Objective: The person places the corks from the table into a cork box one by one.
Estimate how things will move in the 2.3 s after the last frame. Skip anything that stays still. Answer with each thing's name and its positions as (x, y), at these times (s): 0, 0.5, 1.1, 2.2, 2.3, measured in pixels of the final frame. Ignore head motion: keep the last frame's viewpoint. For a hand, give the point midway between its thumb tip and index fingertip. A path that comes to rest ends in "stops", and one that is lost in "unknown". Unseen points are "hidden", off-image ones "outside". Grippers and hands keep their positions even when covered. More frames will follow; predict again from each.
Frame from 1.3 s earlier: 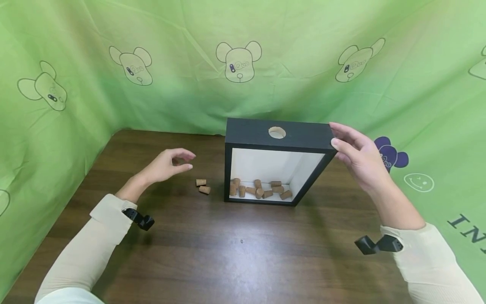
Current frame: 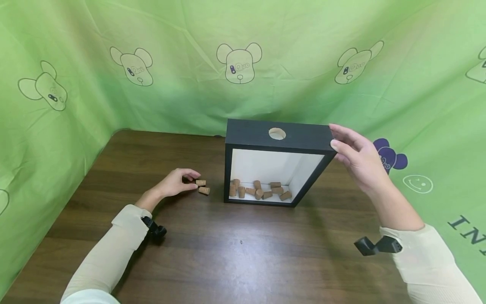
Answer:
brown cork: (200, 182) (200, 182) (193, 172) (199, 121) hidden
left hand: (212, 181) (213, 183) (208, 173) (217, 123) unknown

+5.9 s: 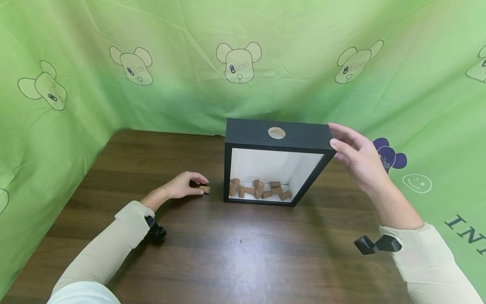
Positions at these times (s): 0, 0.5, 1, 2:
brown cork: (204, 189) (204, 187) (199, 172) hidden
left hand: (218, 187) (220, 187) (215, 172) unknown

